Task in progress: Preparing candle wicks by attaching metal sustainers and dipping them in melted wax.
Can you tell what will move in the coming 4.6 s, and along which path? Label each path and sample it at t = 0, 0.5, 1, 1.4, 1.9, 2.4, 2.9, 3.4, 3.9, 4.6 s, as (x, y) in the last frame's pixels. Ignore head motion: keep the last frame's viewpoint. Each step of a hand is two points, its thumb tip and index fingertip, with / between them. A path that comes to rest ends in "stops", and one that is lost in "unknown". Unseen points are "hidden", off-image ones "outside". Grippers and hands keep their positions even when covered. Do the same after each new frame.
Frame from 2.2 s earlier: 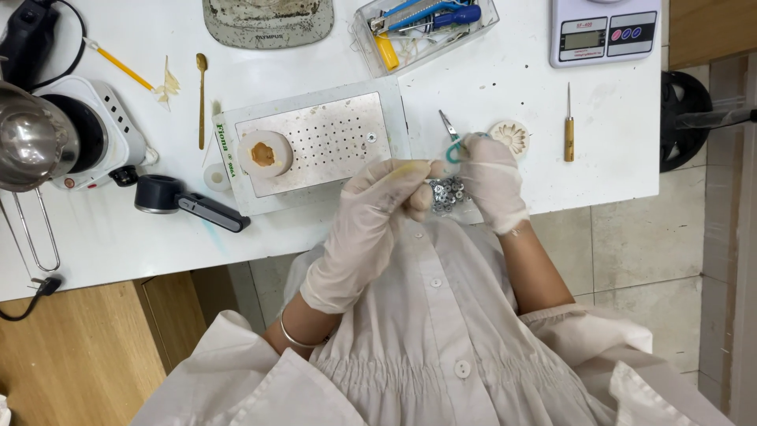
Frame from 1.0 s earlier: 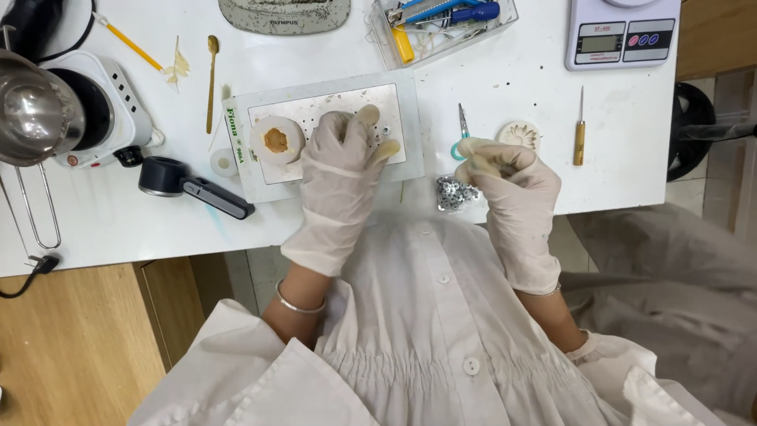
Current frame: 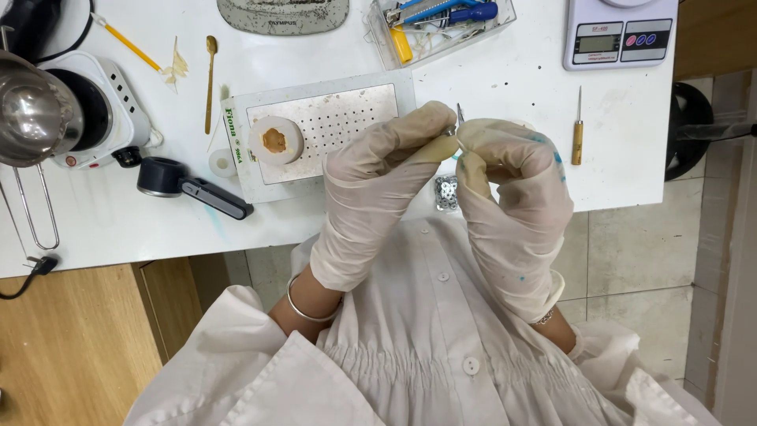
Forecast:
white cotton wick: (460, 144) (463, 144) (465, 146) (471, 152) hidden hidden hidden hidden (494, 215) (433, 225)
small round metal sustainer: (452, 131) (458, 135) (464, 137) (472, 150) (492, 183) (503, 200) (503, 212) (495, 209) (467, 208) hidden
left hand: (445, 153)/(439, 117) (448, 154)/(441, 117) (450, 166)/(442, 138) (453, 176)/(443, 141) (473, 213)/(442, 165) (494, 234)/(482, 192) (497, 239)/(484, 203) (488, 239)/(480, 199) (475, 239)/(474, 188) (357, 205)/(350, 184)
right hand: (463, 160)/(479, 165) (465, 161)/(484, 164) (469, 162)/(484, 167) (474, 163)/(492, 162) (485, 185)/(499, 178) (510, 220)/(533, 207) (498, 209)/(524, 205) (491, 201)/(528, 175) (475, 203)/(497, 180) (480, 205)/(494, 181)

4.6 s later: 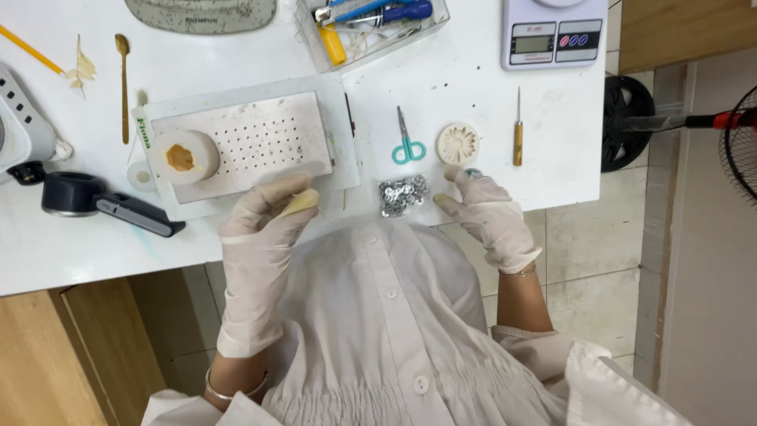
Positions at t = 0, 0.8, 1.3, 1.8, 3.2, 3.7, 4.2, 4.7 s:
white cotton wick: (387, 228) (341, 236) (359, 219) (356, 204) (362, 190) (368, 191) (381, 185) (398, 182)
clear bag of metal sustainers: (402, 194) (389, 200) (421, 161) (381, 177) stops
finished wick with dark metal base: hidden hidden hidden hidden (326, 4) (329, 1) (410, 40) (462, 74)
left hand: (310, 209)/(301, 187) (319, 224)/(307, 206) (339, 198)/(330, 179) (339, 188)/(331, 171) (347, 179)/(332, 163) (353, 178)/(341, 161) (367, 174)/(355, 156) (383, 174)/(369, 154)
right hand: (442, 198)/(454, 173) (401, 202)/(412, 191) (435, 179)/(448, 148) (401, 169)/(399, 145) (334, 1)/(335, 4) (324, 2)/outside (394, 12)/(393, 3) (445, 46)/(448, 30)

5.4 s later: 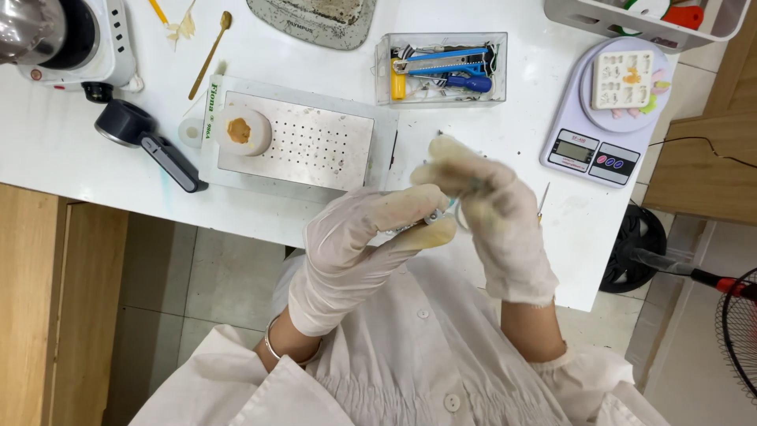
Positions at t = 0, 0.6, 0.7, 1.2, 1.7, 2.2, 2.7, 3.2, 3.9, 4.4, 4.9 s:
white cotton wick: hidden hidden hidden (114, 259) outside outside outside outside outside outside outside
small round metal sustainer: (433, 217) (333, 297) (290, 303) (76, 232) outside outside outside outside outside outside outside
finished wick with dark metal base: (485, 141) (470, 136) stops
left hand: (444, 236)/(427, 200) (341, 309)/(304, 280) (298, 315)/(256, 286) (84, 241)/(55, 211) outside outside outside outside outside outside outside
right hand: (457, 190)/(452, 154) (364, 277)/(370, 252) (337, 278)/(345, 255) (166, 228)/(163, 212) (131, 197)/(135, 186) (105, 226)/(121, 215) (104, 86)/(119, 80) outside outside outside outside

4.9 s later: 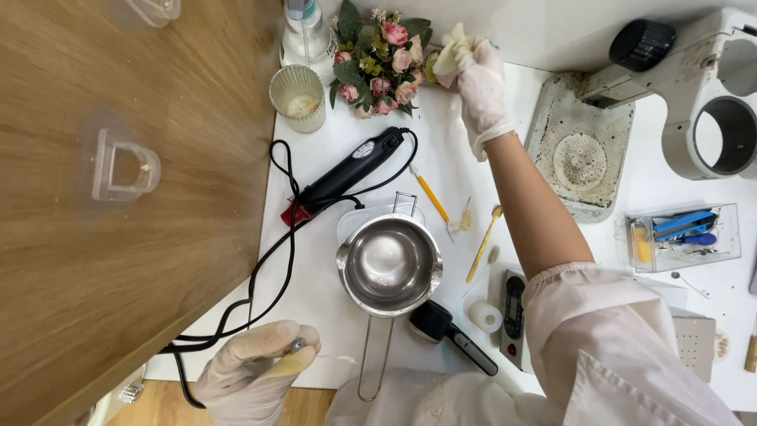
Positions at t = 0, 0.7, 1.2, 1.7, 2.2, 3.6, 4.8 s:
white cotton wick: (337, 357) outside outside outside outside outside hidden
small round metal sustainer: (297, 344) outside outside outside outside (475, 423) outside
pale wax piece: (453, 52) (383, 298) stops
left hand: (307, 352)/(285, 336) outside outside outside outside outside/(436, 413) outside
right hand: (459, 44)/(455, 46) (436, 269)/(427, 250) (553, 408)/(543, 378) outside outside outside outside

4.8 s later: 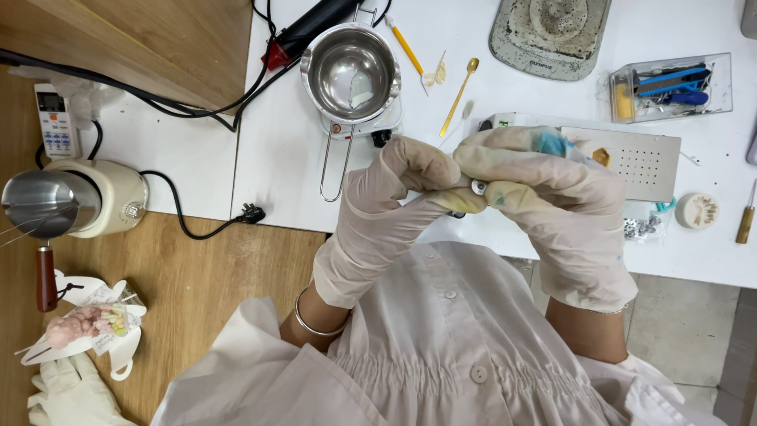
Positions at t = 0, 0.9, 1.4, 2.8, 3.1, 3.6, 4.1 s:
white cotton wick: hidden (461, 260) (442, 225) (312, 151) hidden hidden hidden
small round metal sustainer: (478, 186) (489, 218) (459, 192) (299, 136) (310, 141) (278, 162) (310, 170)
long gold spoon: (459, 97) (459, 97) (459, 97) (459, 97) (472, 95) (460, 97) (471, 83)
left hand: (466, 199)/(442, 173) (483, 224)/(467, 187) (451, 201)/(435, 172) (304, 142)/(273, 135) (314, 151)/(281, 144) (285, 171)/(253, 171) (315, 179)/(287, 177)
right hand: (493, 191)/(489, 170) (513, 222)/(493, 193) (563, 160)/(557, 148) (460, 163)/(465, 172) (458, 126)/(470, 123) (461, 117)/(464, 122) (486, 107)/(491, 93)

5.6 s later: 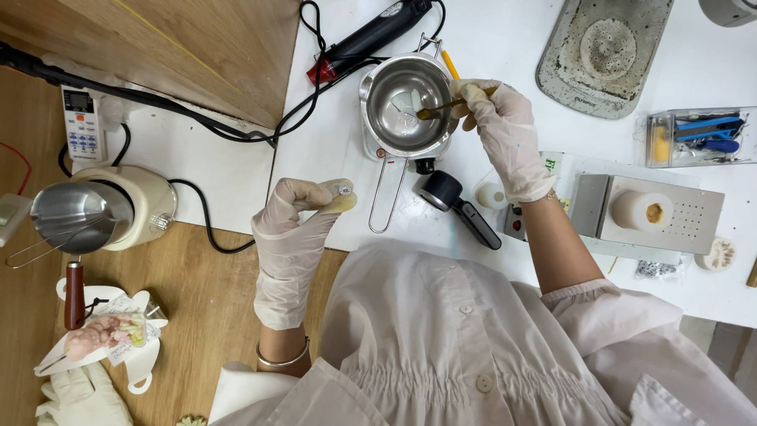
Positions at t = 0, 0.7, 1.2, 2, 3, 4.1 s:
small round metal sustainer: (344, 189) (398, 208) hidden hidden hidden hidden
pale wax piece: (407, 104) (403, 104) (405, 104) (408, 102) (416, 112) (429, 99)
long gold spoon: (457, 102) (456, 103) (460, 106) (463, 111) (462, 129) (472, 116)
steel melting pot with wire handle: (409, 105) (406, 103) (413, 106) (420, 110) (425, 112) (427, 111)
left hand: (350, 197)/(321, 195) (403, 215)/(387, 205) (403, 223)/(402, 218) (403, 224)/(401, 219) (400, 219)/(402, 215) (397, 218)/(400, 212)
right hand: (468, 87)/(454, 89) (469, 89)/(455, 89) (476, 94)/(460, 94) (483, 105)/(467, 101) (491, 121)/(473, 123) (494, 113)/(479, 109)

